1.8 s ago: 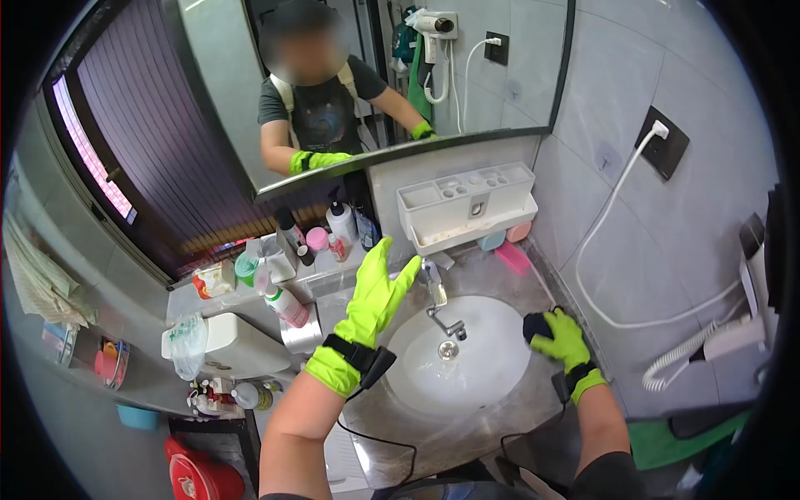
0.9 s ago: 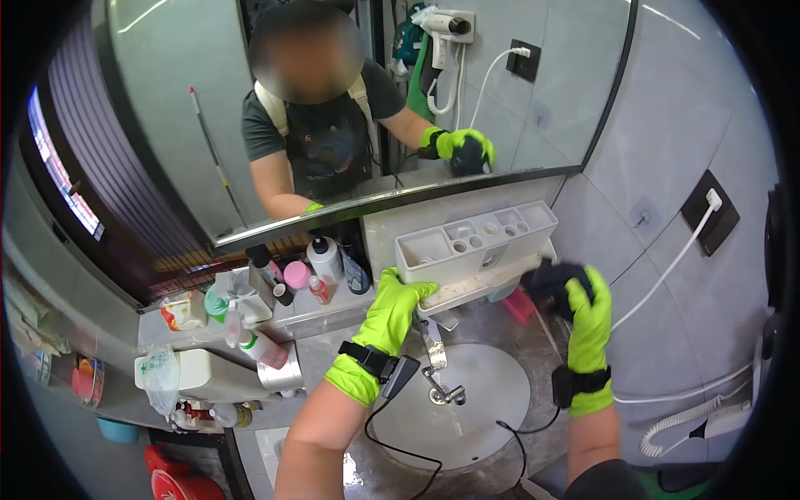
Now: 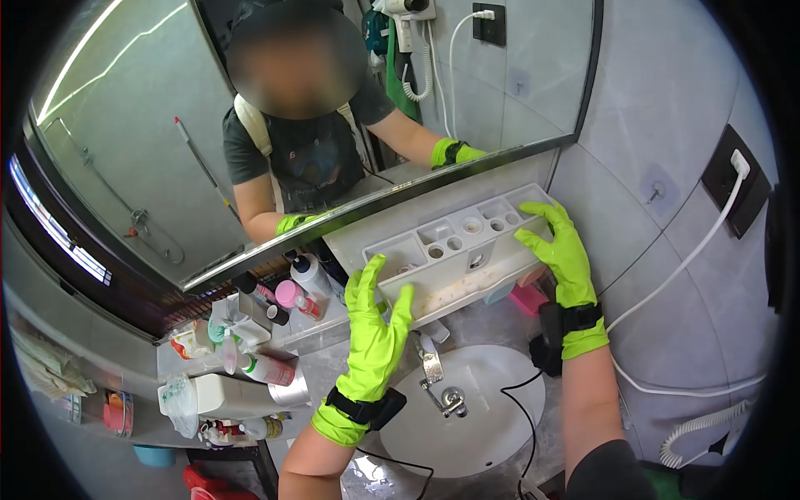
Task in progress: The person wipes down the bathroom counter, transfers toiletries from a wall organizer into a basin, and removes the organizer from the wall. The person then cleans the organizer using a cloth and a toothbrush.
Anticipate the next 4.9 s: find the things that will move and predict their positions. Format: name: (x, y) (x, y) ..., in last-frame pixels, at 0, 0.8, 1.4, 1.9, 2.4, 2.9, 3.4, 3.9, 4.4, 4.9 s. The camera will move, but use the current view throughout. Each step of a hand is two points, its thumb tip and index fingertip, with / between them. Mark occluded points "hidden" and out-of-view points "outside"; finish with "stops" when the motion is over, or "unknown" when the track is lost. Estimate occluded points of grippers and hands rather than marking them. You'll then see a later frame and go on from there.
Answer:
white plastic toothbrush organizer: (462, 254) (454, 254) (451, 258) (461, 253) (465, 261) (466, 379) outside outside (410, 476) outside
light blue cup: (499, 294) (499, 294) (499, 294) (502, 294) hidden hidden hidden (352, 459) (380, 436) (409, 429)
salmon pink cup: (532, 275) (532, 275) (532, 275) (535, 276) hidden hidden hidden (386, 444) (422, 421) (445, 430)
left hand: (406, 294)/(382, 267) (409, 291)/(368, 273) (405, 308)/(395, 282) (412, 308)/(406, 281) (399, 322)/(393, 300) (373, 458)/(353, 416) outside/(251, 492) outside outside/(333, 476) outside/(312, 487)
right hand: (523, 233)/(527, 212) (485, 254)/(493, 213) (493, 243)/(502, 198) (553, 216)/(546, 206) (569, 224)/(562, 213) (627, 330)/(585, 287) (445, 480)/(432, 433) (458, 485)/(450, 454) (501, 455)/(502, 436) (475, 437)/(470, 406)

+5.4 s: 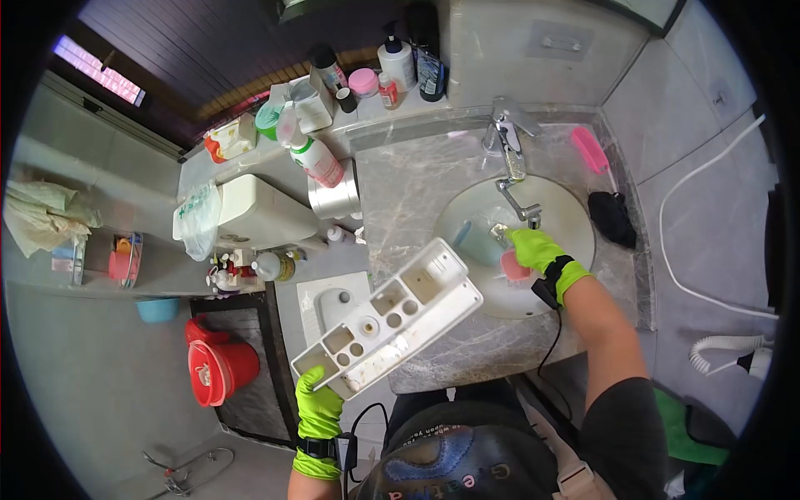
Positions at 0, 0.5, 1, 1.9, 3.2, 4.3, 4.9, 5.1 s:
white plastic toothbrush organizer: (388, 320) (377, 310) (356, 321) (313, 281) (487, 271) (502, 242) stops
dark cleaning cloth: (611, 217) (611, 217) (611, 217) (611, 217) (608, 206) (555, 242) (554, 228) (554, 228)
light blue cup: (475, 242) hidden hidden (394, 151) (410, 143) stops
salmon pink cup: (515, 264) (505, 263) (483, 237) (422, 174) (410, 172) stops
left hand: (319, 370)/(325, 345) (311, 375)/(290, 333) (299, 380)/(271, 333) (277, 345)/(289, 330) (440, 297)/(419, 282) (477, 267)/(454, 226) (474, 264)/(461, 225) (472, 268)/(461, 226)
right hand: (515, 252)/(508, 237) (502, 247)/(472, 216) (493, 253)/(481, 224) (423, 164)/(393, 146) (607, 199)/(616, 186) (562, 235)/(560, 222) (508, 293)/(495, 278) (497, 305)/(492, 299)

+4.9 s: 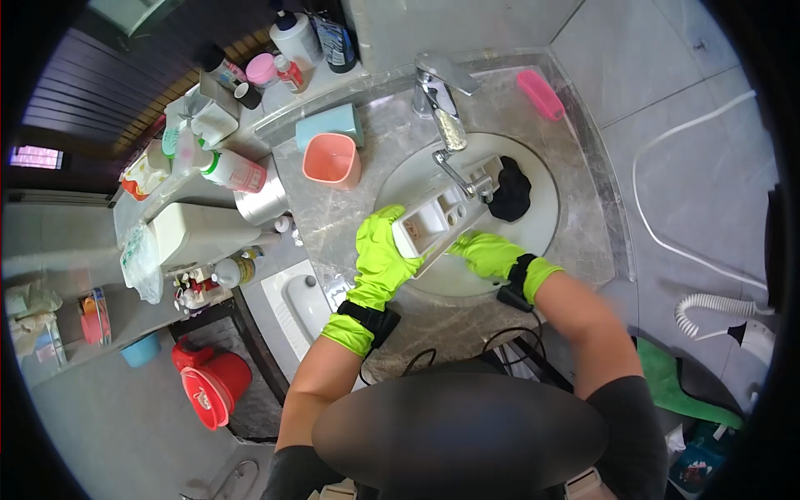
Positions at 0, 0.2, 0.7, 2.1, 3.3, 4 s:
dark cleaning cloth: (510, 191) (510, 191) (510, 191) (454, 269) (503, 201) (496, 221)
left hand: (424, 248)/(400, 209) (423, 252)/(401, 210) (426, 253)/(400, 210) (438, 258)/(397, 211) (437, 251)/(403, 217) (431, 247)/(397, 217)
right hand: (469, 263)/(453, 249) (460, 279)/(453, 273) (595, 244)/(594, 225) (449, 264)/(440, 254) (481, 241)/(479, 219) (508, 209)/(502, 205)

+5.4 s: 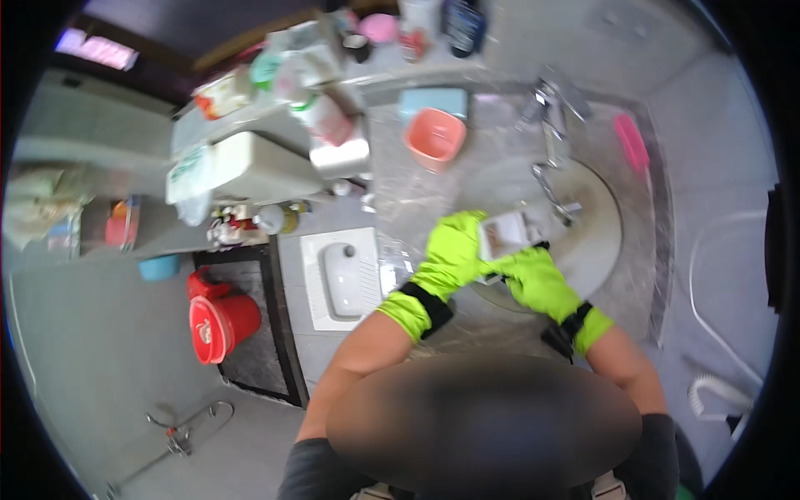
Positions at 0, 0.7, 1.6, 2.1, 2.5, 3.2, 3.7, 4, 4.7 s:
white plastic toothbrush organizer: (515, 237) (526, 231) (526, 231) (526, 231) (526, 231) (526, 231) (539, 228) stops
dark cleaning cloth: hidden (575, 262) (577, 264) (578, 264) (576, 264) (578, 282) (535, 257) (538, 265) (553, 246)
spray bottle with green collar and pink label: (320, 116) (320, 116) (450, 285) (458, 285) (376, 242) (385, 200) stops
left hand: (504, 261)/(483, 213) (323, 112)/(262, 116) (463, 311)/(464, 289) (468, 309)/(470, 288) (430, 252)/(421, 201) (456, 288)/(439, 254) (495, 251)/(486, 208) (485, 260)/(490, 216) (491, 258)/(486, 216)
right hand: (514, 281)/(495, 270) (581, 288)/(582, 274) (575, 293)/(575, 281) (569, 292)/(576, 281) (574, 286)/(578, 277) (604, 267)/(604, 257) (487, 291)/(481, 260) (538, 273)/(539, 252) (534, 274)/(522, 259)

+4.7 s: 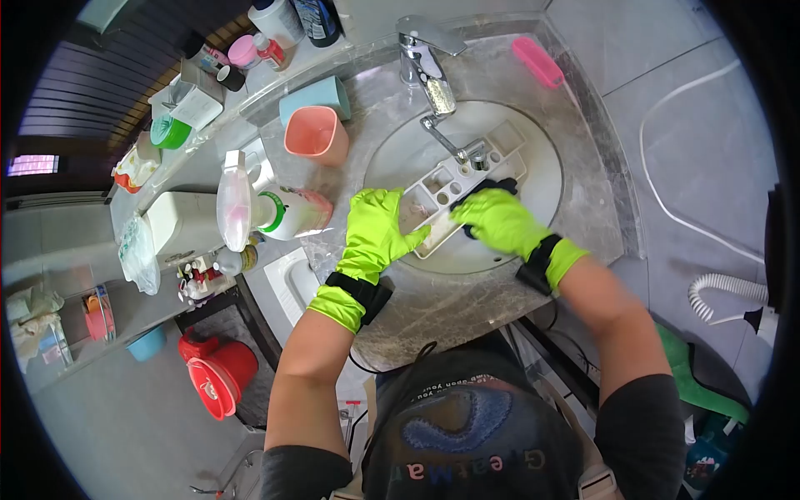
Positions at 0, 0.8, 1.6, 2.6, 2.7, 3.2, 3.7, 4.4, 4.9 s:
white plastic toothbrush organizer: (462, 185) (463, 180) (460, 187) (446, 200) (449, 196) (442, 199) (468, 179) (454, 183) (456, 171)
dark cleaning cloth: (485, 195) (474, 208) (479, 177) (483, 164) (466, 164) (488, 172) (455, 190) (489, 204) (489, 204)
left hand: (421, 229)/(401, 189) (422, 230)/(402, 186) (427, 226)/(402, 185) (426, 229)/(399, 187) (426, 227)/(399, 185) (424, 230)/(398, 189) (426, 231)/(393, 184) (425, 237)/(404, 190) (429, 246)/(412, 194)
right hand: (475, 230)/(457, 218) (440, 254)/(420, 245) (464, 206)/(466, 182) (481, 138)/(475, 127) (461, 152)/(459, 135) (486, 142)/(486, 127) (424, 229)/(415, 211) (454, 264)/(433, 231) (436, 244)/(431, 236)

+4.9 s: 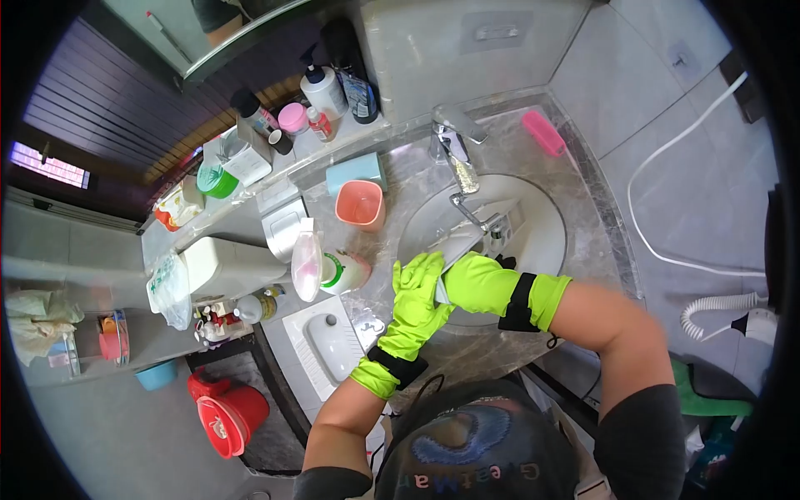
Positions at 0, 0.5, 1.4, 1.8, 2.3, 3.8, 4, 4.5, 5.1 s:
white plastic toothbrush organizer: (475, 237) (477, 249) (466, 258) (465, 258) (466, 275) (457, 254) (460, 253) (486, 266) (487, 273)
dark cleaning cloth: (506, 262) (506, 262) (504, 272) (506, 269) (507, 293) (469, 276) hidden hidden hidden
small pink hair tie: hidden (569, 238) (577, 212) stops
left hand: (454, 302)/(441, 259) (444, 299)/(433, 252) (448, 295)/(423, 258) (445, 298)/(424, 252) (452, 302)/(431, 264) (450, 299)/(419, 264) (450, 296)/(426, 262) (465, 305)/(468, 267) (468, 317)/(476, 280)
right hand: (460, 300)/(456, 293) (561, 244)/(560, 231) (532, 270)/(521, 255) (524, 247)/(520, 243) (526, 253)/(526, 240) (481, 304)/(456, 287) (480, 292)/(463, 281) (503, 314)/(502, 309) (488, 325)/(479, 314)

